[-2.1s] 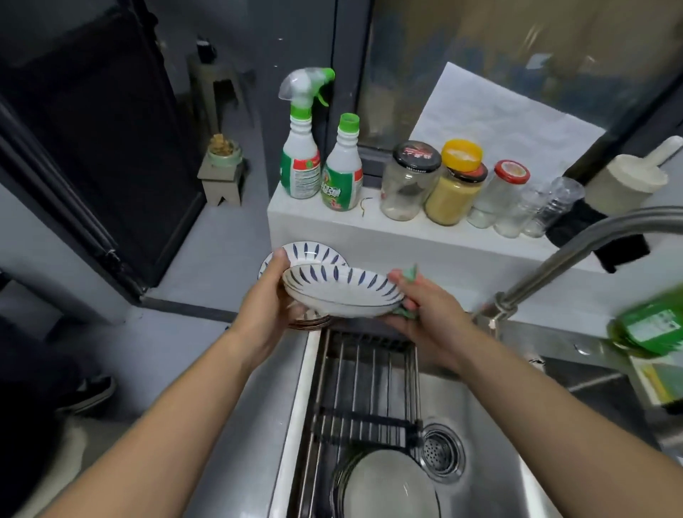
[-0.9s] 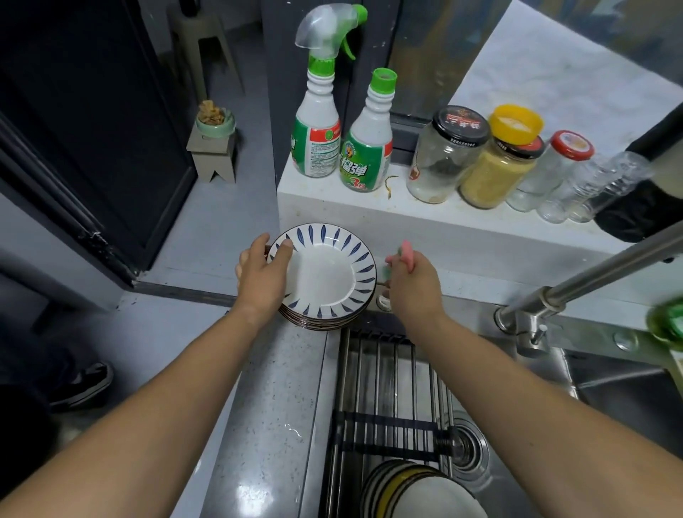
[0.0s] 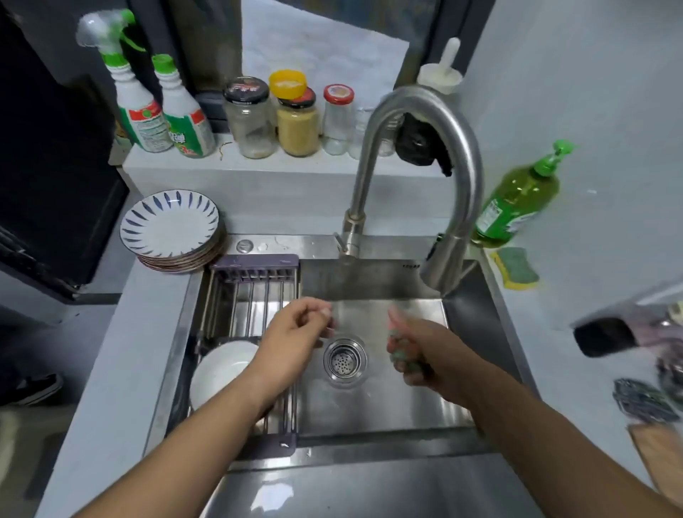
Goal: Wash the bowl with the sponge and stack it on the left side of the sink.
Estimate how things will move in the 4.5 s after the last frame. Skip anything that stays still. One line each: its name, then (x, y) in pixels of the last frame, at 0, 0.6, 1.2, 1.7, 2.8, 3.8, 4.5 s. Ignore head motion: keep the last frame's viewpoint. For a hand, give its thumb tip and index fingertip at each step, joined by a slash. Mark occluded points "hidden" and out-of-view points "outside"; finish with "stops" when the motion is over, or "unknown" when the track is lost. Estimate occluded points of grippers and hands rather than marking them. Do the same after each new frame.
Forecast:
green and pink sponge cloth: (399, 344) (434, 351) (414, 345) (285, 356) (314, 361) (506, 255) (479, 192)
white ribbed bowl: (222, 374) (222, 374) (222, 374) (242, 382) (264, 332) (421, 264) (396, 234)
left hand: (324, 312)/(331, 313) (372, 357)/(382, 363) (342, 350)/(352, 356) (195, 361)/(204, 360) (218, 314)/(231, 281) (428, 258)/(414, 197) (427, 222)/(411, 152)
right hand: (380, 320)/(391, 337) (426, 332)/(426, 356) (407, 328)/(412, 361) (264, 358)/(266, 361) (302, 318)/(295, 326) (513, 221)/(499, 224) (486, 181)/(477, 153)

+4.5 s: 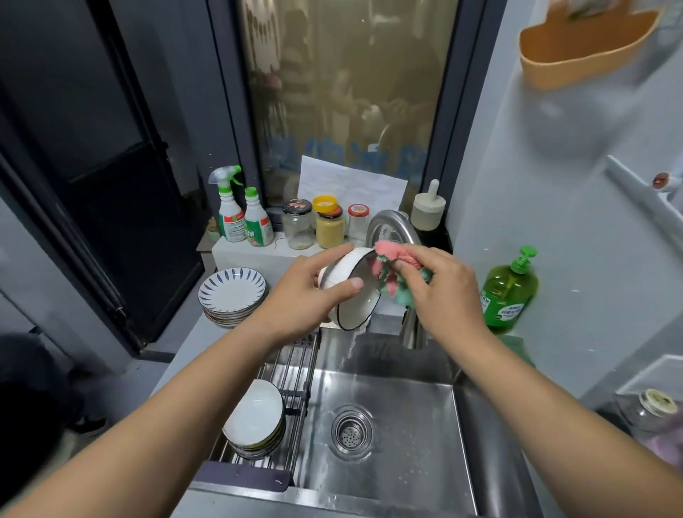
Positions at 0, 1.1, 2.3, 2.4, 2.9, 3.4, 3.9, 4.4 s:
green and pink sponge cloth: (396, 267) (350, 308) (373, 328) (373, 336) (346, 360) (372, 344) (394, 315) (377, 304)
white ribbed bowl: (350, 287) (345, 278) (335, 320) (337, 322) (326, 340) (343, 334) (353, 338) (352, 331)
left hand: (359, 279)/(357, 244) (331, 266)/(334, 253) (306, 271)/(372, 320) (334, 303)/(362, 315) (307, 284)/(383, 348) (334, 307)/(385, 332) (339, 301)/(367, 315) (334, 297)/(362, 304)
right hand: (398, 261)/(393, 247) (324, 328)/(328, 324) (345, 356)/(348, 358) (346, 352)/(346, 348) (332, 387)/(356, 372) (345, 376)/(383, 369) (359, 341)/(355, 317) (376, 320)/(370, 299)

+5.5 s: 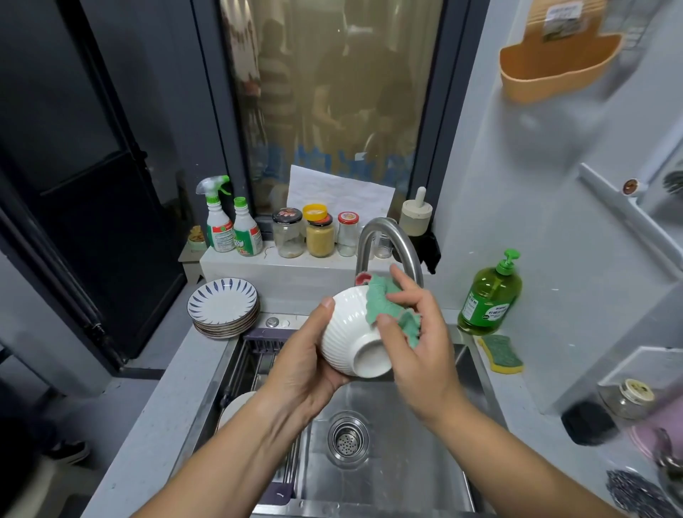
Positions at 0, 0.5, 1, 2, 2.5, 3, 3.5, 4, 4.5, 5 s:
green and pink sponge cloth: (388, 307) (389, 308) (372, 306) (394, 296) (371, 288) (395, 276) (385, 299) (367, 305) (328, 336) (313, 309)
white ribbed bowl: (356, 332) (347, 315) (368, 346) (360, 306) (376, 338) (360, 312) (364, 329) (358, 345) (305, 329) (299, 334)
left hand: (333, 302)/(362, 302) (317, 294)/(364, 299) (374, 329)/(366, 312) (371, 311)/(365, 305) (378, 333)/(373, 312) (357, 302)/(368, 293) (371, 330)/(381, 334) (368, 337)/(363, 332) (308, 342)/(297, 326) (284, 311)/(287, 309)
right hand: (378, 319)/(379, 303) (364, 328)/(384, 277) (377, 319)/(359, 291) (376, 299)/(389, 268) (388, 294)/(368, 278) (393, 301)/(385, 269) (372, 312)/(373, 283) (361, 309)/(351, 290) (326, 320)/(328, 302) (311, 305)/(307, 309)

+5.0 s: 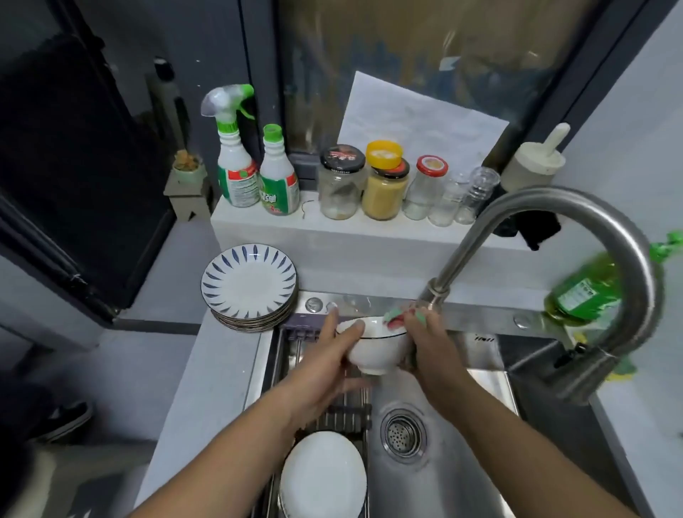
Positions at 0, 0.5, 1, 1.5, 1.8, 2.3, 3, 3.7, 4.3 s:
green and pink sponge cloth: (406, 318) (394, 282) (388, 272) (390, 264) (394, 320) (372, 454) (371, 465) stops
white ribbed bowl: (375, 344) (365, 299) (365, 286) stops
yellow duck bowl: (323, 476) (323, 476) (323, 476) (323, 476) (323, 476) (323, 476) (327, 494) (327, 505) (325, 490)
left hand: (365, 323)/(358, 310) (364, 305)/(358, 288) (356, 266)/(360, 277) (356, 270)/(354, 283) (326, 312)/(325, 311) (289, 443)/(305, 432) (288, 455)/(309, 438) (292, 462)/(304, 438) (283, 444)/(308, 432)
right hand: (403, 313)/(394, 316) (393, 283)/(384, 274) (384, 268)/(378, 263) (395, 267)/(394, 256) (403, 311)/(387, 305) (381, 440)/(360, 443) (382, 451)/(364, 455) (369, 453)/(356, 459) (375, 450)/(359, 456)

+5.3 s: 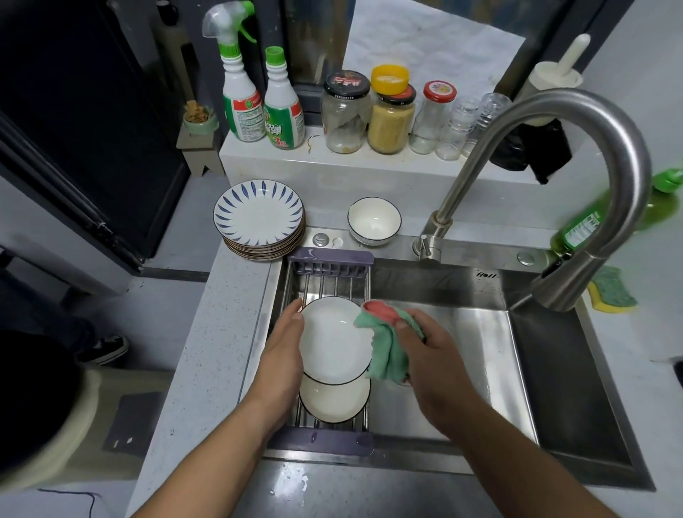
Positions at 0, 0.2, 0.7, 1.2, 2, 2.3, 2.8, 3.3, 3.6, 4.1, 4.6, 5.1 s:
green and pink sponge cloth: (387, 336) (419, 314) (546, 332) (667, 365) (620, 373) (596, 301) (602, 353) outside (610, 352) outside (610, 386) (626, 377)
yellow duck bowl: (334, 340) (362, 318) (423, 306) (480, 305) (520, 247) (518, 262) (489, 286) (494, 277) (477, 279) (505, 272) (471, 303) (471, 307)
left hand: (302, 314)/(311, 296) (332, 301)/(344, 286) (469, 330)/(438, 280) (598, 361)/(566, 282) outside/(613, 224) (631, 297)/(625, 257) (568, 301)/(554, 305) outside/(563, 273) (557, 252)/(609, 319) outside/(614, 285) (560, 260)/(630, 354) (671, 332)/(614, 340)
right hand: (388, 316)/(375, 315) (413, 290)/(407, 293) (561, 316)/(542, 318) (669, 337)/(671, 340) (603, 415)/(563, 366) (599, 403)/(562, 322) (626, 418)/(575, 373) outside/(634, 433) (658, 425)/(579, 375) (677, 388)/(649, 407) (659, 446)/(592, 380) (651, 442)/(598, 408)

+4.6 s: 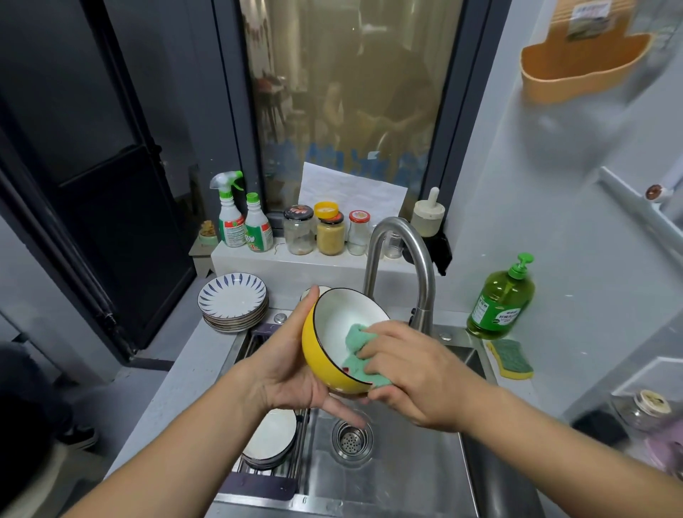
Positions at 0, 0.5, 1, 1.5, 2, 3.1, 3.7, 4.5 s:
green and pink sponge cloth: (362, 355) (367, 348) (399, 328) (421, 306) (372, 298) (396, 311) (409, 316) (426, 313)
yellow duck bowl: (344, 340) (339, 343) (355, 335) (373, 337) (353, 338) (378, 341) (375, 328) (390, 327)
left hand: (322, 286)/(384, 343) (330, 301)/(377, 336) (348, 291)/(380, 324) (372, 370)/(356, 317) (379, 370)/(355, 319) (384, 362)/(366, 332) (395, 334)/(377, 328) (408, 331)/(399, 326)
right hand: (365, 373)/(370, 362) (365, 373)/(368, 375) (370, 331)/(374, 310) (411, 298)/(404, 284) (381, 316)/(359, 290) (382, 323)/(383, 288) (395, 323)/(398, 290) (414, 327)/(413, 292)

